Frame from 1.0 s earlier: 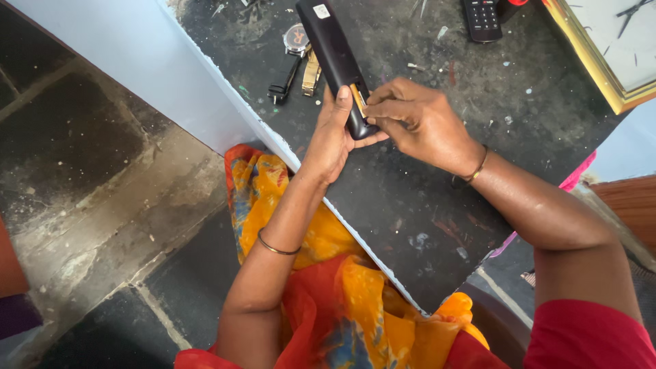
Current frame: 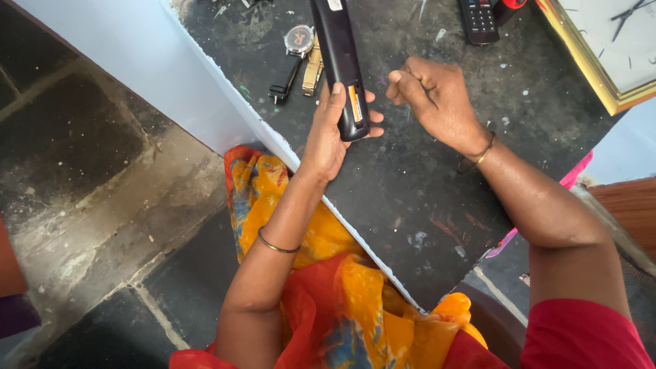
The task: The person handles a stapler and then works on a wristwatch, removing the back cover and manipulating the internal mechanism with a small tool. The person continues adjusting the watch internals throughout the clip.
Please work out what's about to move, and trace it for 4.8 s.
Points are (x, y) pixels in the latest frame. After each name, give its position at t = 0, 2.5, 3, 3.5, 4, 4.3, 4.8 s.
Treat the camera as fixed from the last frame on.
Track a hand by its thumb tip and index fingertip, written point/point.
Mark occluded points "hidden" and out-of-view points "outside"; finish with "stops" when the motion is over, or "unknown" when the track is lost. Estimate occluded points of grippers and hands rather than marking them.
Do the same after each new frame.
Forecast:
black remote with white sticker: (340, 62) (286, 68) (296, 62) (299, 61) (324, 54) (323, 57) (303, 67)
left hand: (337, 84)/(356, 78) (296, 83)/(309, 71) (301, 81)/(313, 68) (302, 80)/(318, 66) (300, 81)/(347, 85) (299, 80)/(346, 82) (313, 82)/(312, 55)

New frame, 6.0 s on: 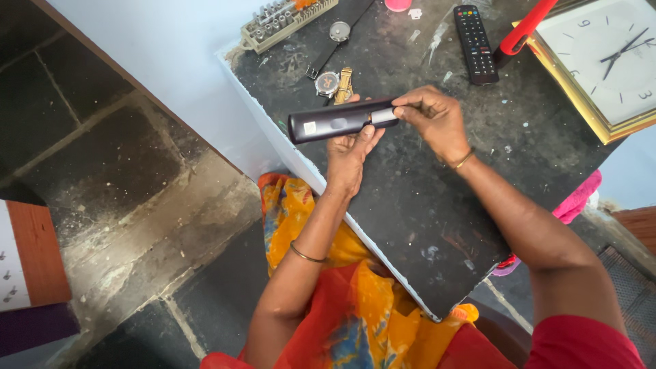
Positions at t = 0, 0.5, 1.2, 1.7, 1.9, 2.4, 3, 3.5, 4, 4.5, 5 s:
black remote with white sticker: (343, 120) (344, 121) (329, 125) (328, 124) (330, 122) (379, 139) (388, 134) (420, 96) (418, 106) (424, 107) (398, 92)
left hand: (373, 129)/(357, 99) (376, 128)/(356, 99) (363, 125)/(343, 100) (356, 123)/(338, 99) (360, 121)/(340, 96) (383, 126)/(367, 94) (359, 127)/(400, 121) (416, 103)/(424, 88) (419, 109)/(421, 89) (423, 113)/(421, 89) (400, 97)/(397, 77)
right hand: (399, 113)/(398, 105) (395, 114)/(398, 107) (391, 135)/(380, 99) (400, 107)/(410, 70) (398, 110)/(390, 84) (421, 92)/(405, 80) (429, 88)/(414, 73) (461, 57)/(451, 34) (449, 61)/(440, 42) (444, 64)/(444, 42) (433, 72)/(439, 40)

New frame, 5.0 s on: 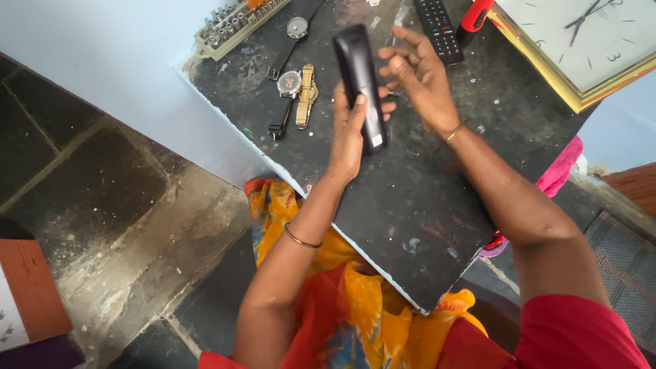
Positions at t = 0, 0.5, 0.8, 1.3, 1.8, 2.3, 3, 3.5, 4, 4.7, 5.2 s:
black remote with white sticker: (361, 89) (335, 85) (337, 82) (408, 24) (441, 34) (442, 34) (440, 35) (435, 31) (442, 42) stops
left hand: (362, 95)/(359, 73) (338, 92)/(322, 74) (348, 93)/(329, 75) (375, 100)/(337, 67) (376, 101)/(341, 69) (377, 102)/(345, 71) (375, 103)/(346, 71) (361, 90)/(346, 68) (305, 41)/(286, 26) unknown
right hand: (392, 65)/(396, 31) (354, 123)/(356, 67) (357, 127)/(358, 69) (409, 62)/(431, 22) (442, 54)/(457, 30) (442, 52)/(458, 32) (436, 49)/(457, 30) (419, 52)/(430, 33) (423, 50)/(433, 34) (417, 56)/(427, 44) (418, 61)/(426, 50)

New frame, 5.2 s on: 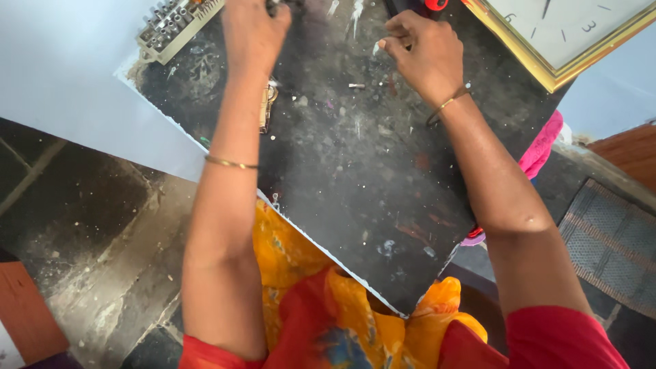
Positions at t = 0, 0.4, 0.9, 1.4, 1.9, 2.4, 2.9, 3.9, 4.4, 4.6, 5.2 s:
wristwatch with flat black strap: hidden (318, 106) (320, 124) (321, 129) (326, 127) (326, 126) (330, 117) (320, 119) (316, 108) (310, 109) (310, 109)
round metal watch back cover: hidden hidden (321, 123) (323, 130) (327, 129) (327, 125) (348, 135) (361, 153) stops
right hand: (382, 42)/(390, 28) (360, 68)/(360, 59) (323, 117)/(321, 110) (320, 125)/(319, 118) (327, 111)/(331, 105) (345, 73)/(352, 65) (349, 68)/(347, 64) (352, 71)/(347, 67) (338, 78)/(330, 72) (333, 102)/(326, 92) (325, 109)/(318, 103)

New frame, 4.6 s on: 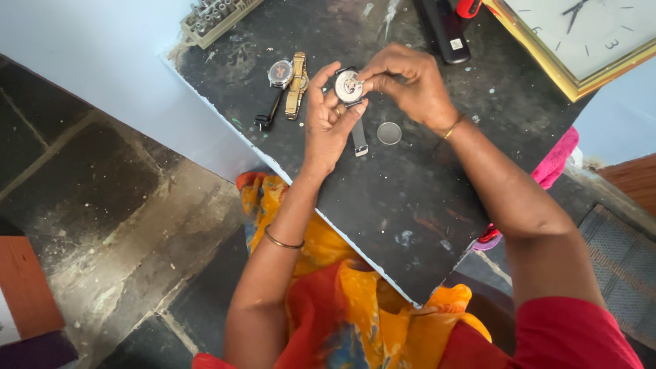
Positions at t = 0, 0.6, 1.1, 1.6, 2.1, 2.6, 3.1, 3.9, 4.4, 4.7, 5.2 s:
left hand: (363, 106)/(336, 65) (363, 107)/(336, 71) (364, 107)/(336, 69) (363, 108)/(336, 73) (362, 107)/(337, 72) (363, 109)/(337, 71) (362, 109)/(337, 72) (364, 109)/(340, 72) (361, 106)/(335, 72) (358, 104)/(332, 71) (348, 102)/(327, 71)
right hand: (367, 85)/(363, 75) (359, 91)/(355, 84) (365, 109)/(351, 101) (364, 102)/(359, 95) (365, 93)/(362, 85) (363, 95)/(361, 88) (364, 96)/(361, 89) (361, 96)/(364, 90) (364, 98)/(356, 89) (365, 104)/(350, 92) (368, 100)/(344, 89)

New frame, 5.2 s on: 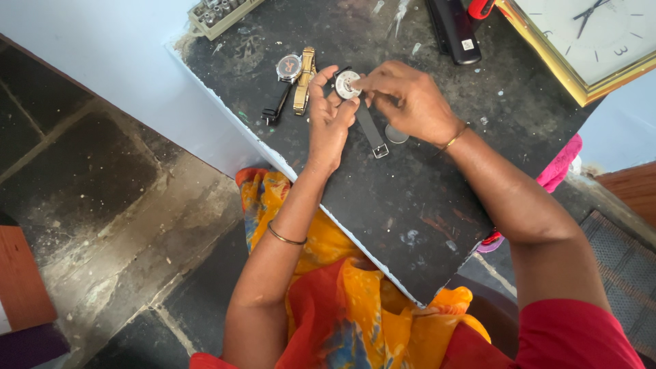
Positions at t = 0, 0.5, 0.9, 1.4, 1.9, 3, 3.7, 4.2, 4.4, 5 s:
wristwatch with flat black strap: (347, 84) (349, 85) (350, 86) (353, 88) (356, 90) (355, 88) (350, 93) (351, 93) (353, 93) (357, 94)
left hand: (356, 100)/(336, 67) (357, 100)/(337, 69) (357, 101)/(337, 69) (357, 99)/(342, 69) (361, 101)/(349, 71) (358, 99)/(345, 71) (354, 102)/(340, 75) (354, 106)/(341, 76) (356, 106)/(342, 76) (361, 103)/(348, 75)
right hand: (378, 98)/(355, 85) (380, 99)/(358, 89) (380, 100)/(359, 91) (372, 91)/(367, 83) (367, 93)/(365, 83) (372, 90)/(374, 79) (397, 79)/(399, 76) (443, 171)/(437, 167) (443, 176)/(441, 170) (440, 173)/(435, 168)

